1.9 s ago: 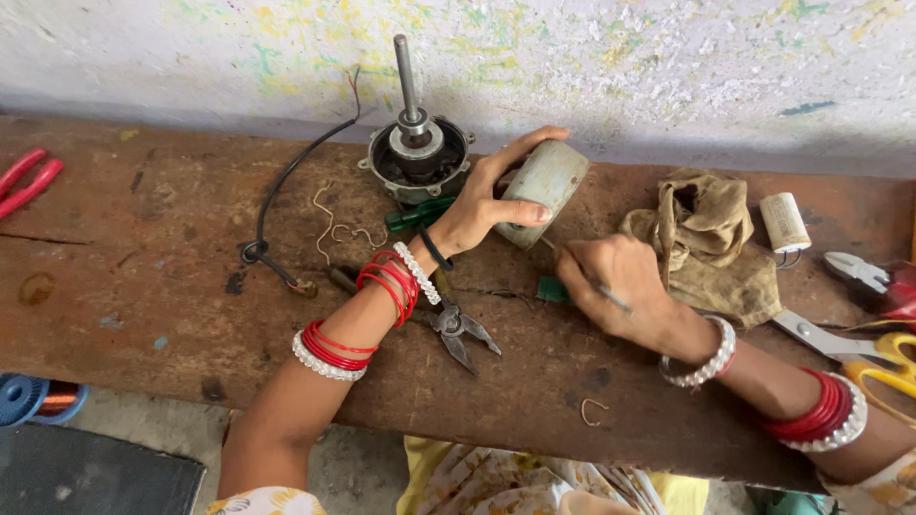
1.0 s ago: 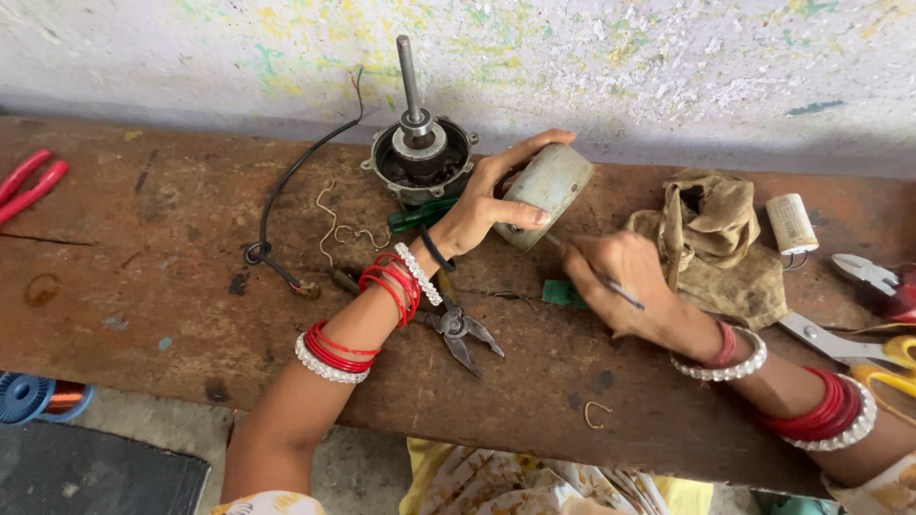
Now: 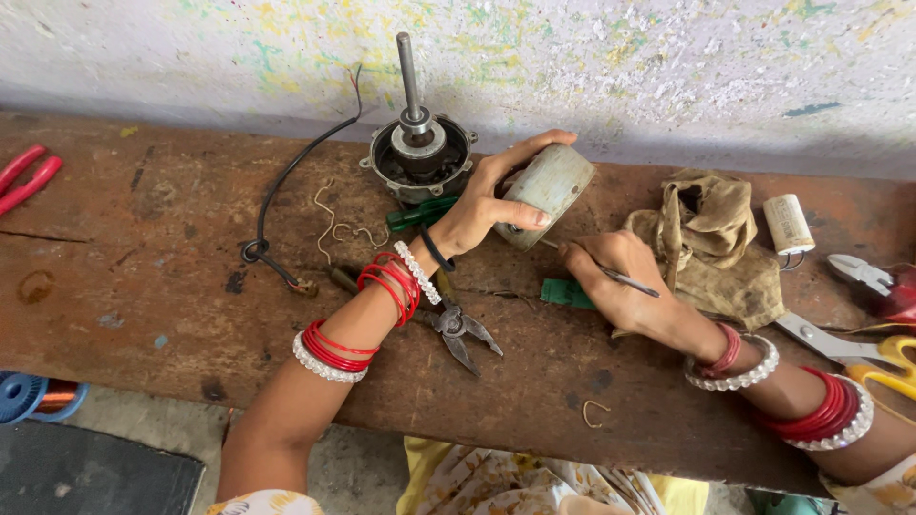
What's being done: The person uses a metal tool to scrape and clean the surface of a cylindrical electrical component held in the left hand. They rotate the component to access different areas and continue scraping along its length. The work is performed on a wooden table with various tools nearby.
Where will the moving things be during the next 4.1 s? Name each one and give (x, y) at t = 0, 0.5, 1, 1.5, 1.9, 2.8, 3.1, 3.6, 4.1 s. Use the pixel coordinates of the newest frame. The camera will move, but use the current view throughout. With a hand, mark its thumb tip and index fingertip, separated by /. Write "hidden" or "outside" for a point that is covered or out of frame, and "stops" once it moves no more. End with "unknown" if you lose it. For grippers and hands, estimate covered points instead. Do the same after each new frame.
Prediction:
grey cylindrical metal motor housing: (545, 193) (548, 190) (544, 186) (537, 177) (540, 190) (535, 195) (538, 194) stops
left hand: (534, 223)/(571, 138) (543, 213)/(566, 135) (546, 207)/(564, 131) (557, 232)/(536, 116) (543, 187)/(554, 135) (549, 183)/(559, 146) (548, 178)/(557, 133) (558, 202)/(559, 142) (551, 191)/(564, 138)
right hand: (570, 250)/(585, 275) (572, 244)/(584, 269) (573, 241)/(594, 256) (572, 244)/(592, 260) (573, 245)/(588, 268) (563, 237)/(581, 248) (559, 255)/(572, 271) (569, 248)/(584, 274) (570, 239)/(588, 265)

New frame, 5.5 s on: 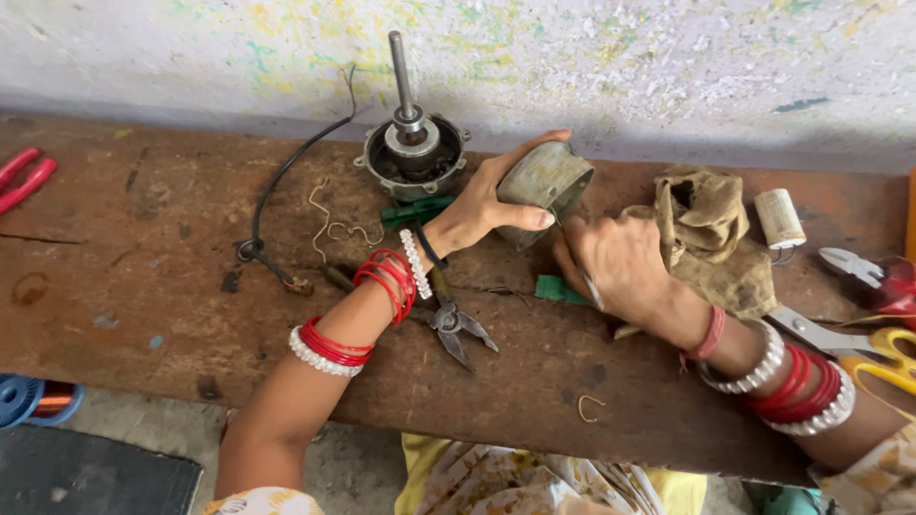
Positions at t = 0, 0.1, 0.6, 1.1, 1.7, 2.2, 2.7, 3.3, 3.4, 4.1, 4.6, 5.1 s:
grey cylindrical metal motor housing: (545, 189) (549, 191) (549, 190) (546, 191) (548, 191) (548, 191) (546, 191) (534, 181) stops
thin metal file: (578, 262) (573, 290) (585, 262) (587, 278) (606, 248) (595, 246) (602, 271) (542, 342) stops
dirty beige rag: (706, 242) (706, 242) (706, 242) (706, 242) (706, 242) (706, 242) (706, 242) (682, 261) (689, 257) (548, 236) (577, 269) (618, 232)
left hand: (543, 225)/(565, 140) (546, 227)/(568, 136) (546, 225)/(570, 136) (543, 224)/(570, 140) (544, 223)/(571, 139) (550, 222)/(571, 139) (551, 222)/(567, 134) (534, 202)/(549, 128) (538, 200)/(550, 127) (548, 187)/(551, 129) stops
right hand: (555, 250)/(579, 251) (550, 261)/(567, 268) (564, 249)/(591, 259) (563, 253)/(588, 266) (583, 232)/(596, 248) (575, 233)/(595, 245) (581, 279)/(577, 281) (675, 229)/(706, 196) (682, 251)/(711, 207) (556, 210)/(555, 194) (587, 222)/(560, 234) (541, 224)/(541, 188)

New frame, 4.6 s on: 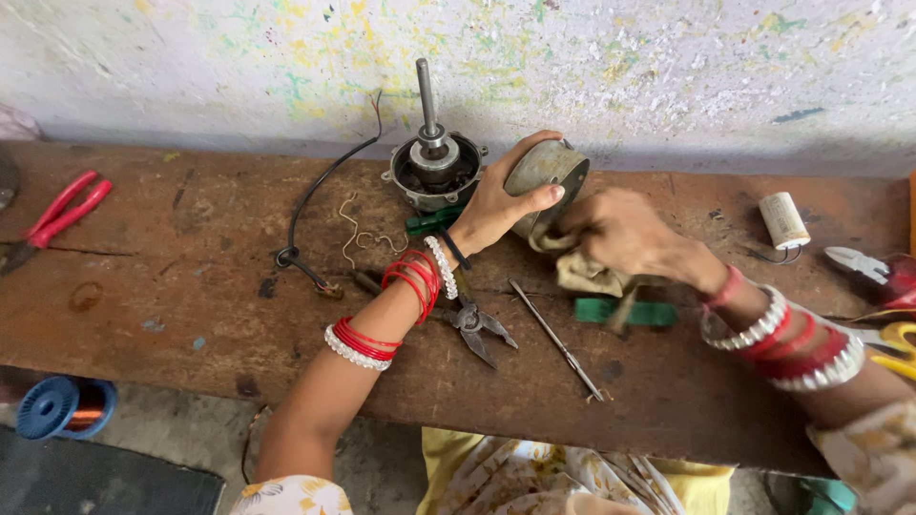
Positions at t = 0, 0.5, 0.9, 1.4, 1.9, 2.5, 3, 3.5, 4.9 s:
thin metal file: (557, 340) (557, 340) (557, 340) (559, 340) (593, 226) (570, 233) (559, 231) (555, 217) (595, 240)
dirty beige rag: (590, 266) (627, 230) (630, 275) (677, 290) stops
right hand: (598, 225)/(572, 237) (554, 227)/(553, 194) (604, 278)/(610, 279) (538, 345)/(577, 318) (601, 231)/(589, 229) (597, 240)/(567, 214) (578, 252)/(564, 232) (577, 251)/(563, 220) (597, 239)/(591, 228)

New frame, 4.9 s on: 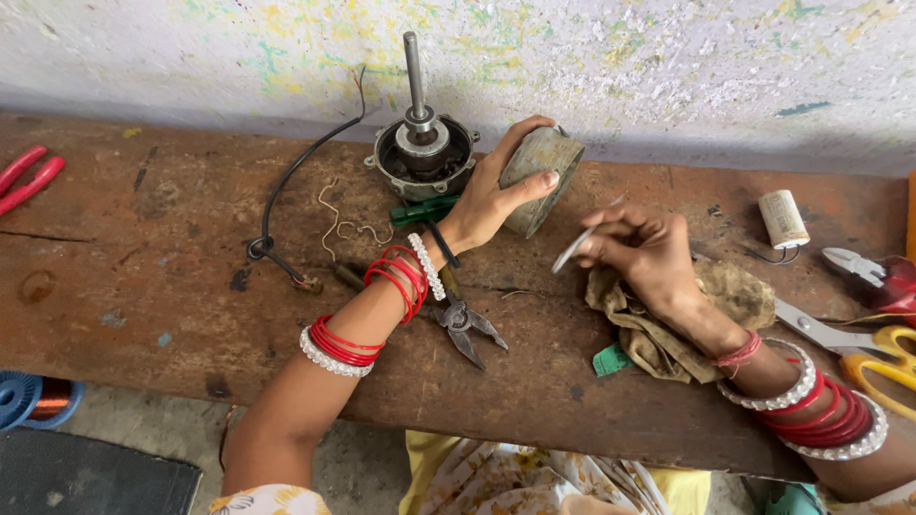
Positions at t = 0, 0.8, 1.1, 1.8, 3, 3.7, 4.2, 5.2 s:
thin metal file: (588, 235) (645, 185) (591, 203) (620, 168) (606, 165) (595, 169) stops
right hand: (591, 234)/(584, 223) (629, 179)/(615, 197) (571, 211)/(570, 209) (593, 182)/(583, 202) (585, 172)/(574, 178) (572, 177)/(565, 186) (568, 182)/(562, 187) (568, 185)/(562, 196)

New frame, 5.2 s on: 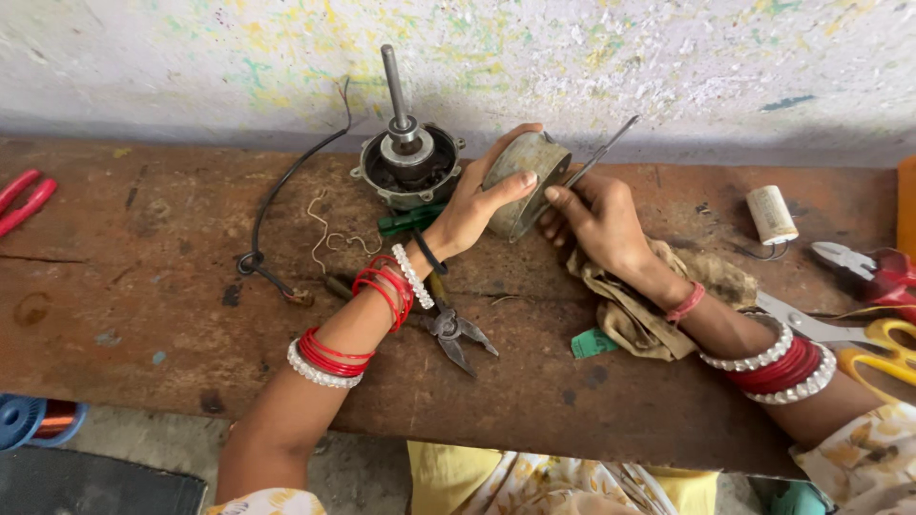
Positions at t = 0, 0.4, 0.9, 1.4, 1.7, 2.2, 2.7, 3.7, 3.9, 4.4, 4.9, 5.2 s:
right hand: (552, 189)/(547, 200) (553, 189)/(550, 198) (551, 196)/(556, 196) (544, 204)/(551, 193) (549, 199)/(555, 191) (548, 199)/(553, 188) (548, 198)/(558, 195) (553, 195)/(559, 200) (550, 194)/(557, 204) (556, 192)/(574, 209) (558, 192)/(573, 201) (563, 184)/(568, 186)

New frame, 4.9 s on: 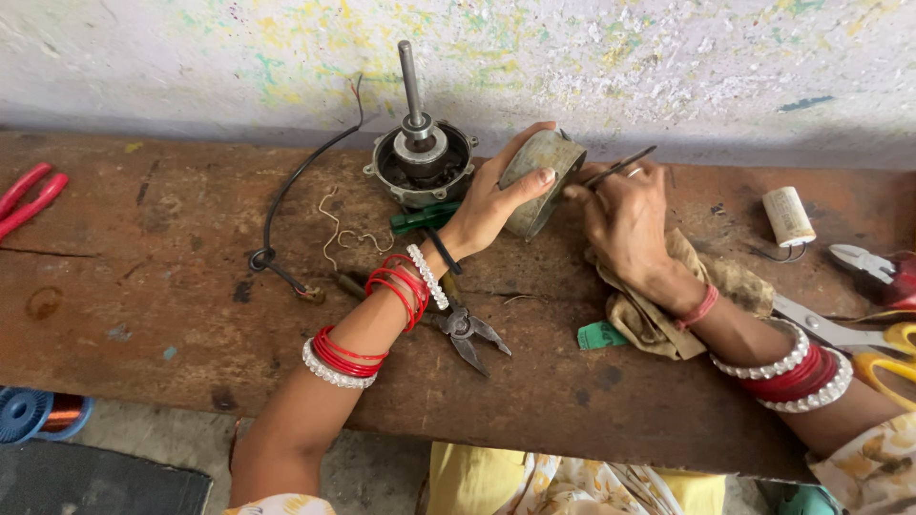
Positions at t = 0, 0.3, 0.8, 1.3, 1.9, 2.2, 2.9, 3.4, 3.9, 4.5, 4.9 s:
thin metal file: (600, 176) (606, 175) (603, 173) (629, 164) (595, 183) (596, 180) (599, 177) (601, 173) (600, 173) (595, 178) (597, 180)
left hand: (548, 175)/(553, 126) (547, 175)/(552, 128) (545, 188)/(549, 125) (547, 181)/(554, 147) (554, 195)/(549, 141) stops
right hand: (572, 190)/(587, 199) (578, 182)/(583, 184) (570, 190)/(575, 188) (592, 181)/(595, 177) (577, 204)/(587, 212) (582, 196)/(592, 219) (578, 196)/(580, 204) (583, 193)/(581, 201) (577, 196)/(575, 197) (567, 202)/(565, 192) (571, 202)/(570, 193)

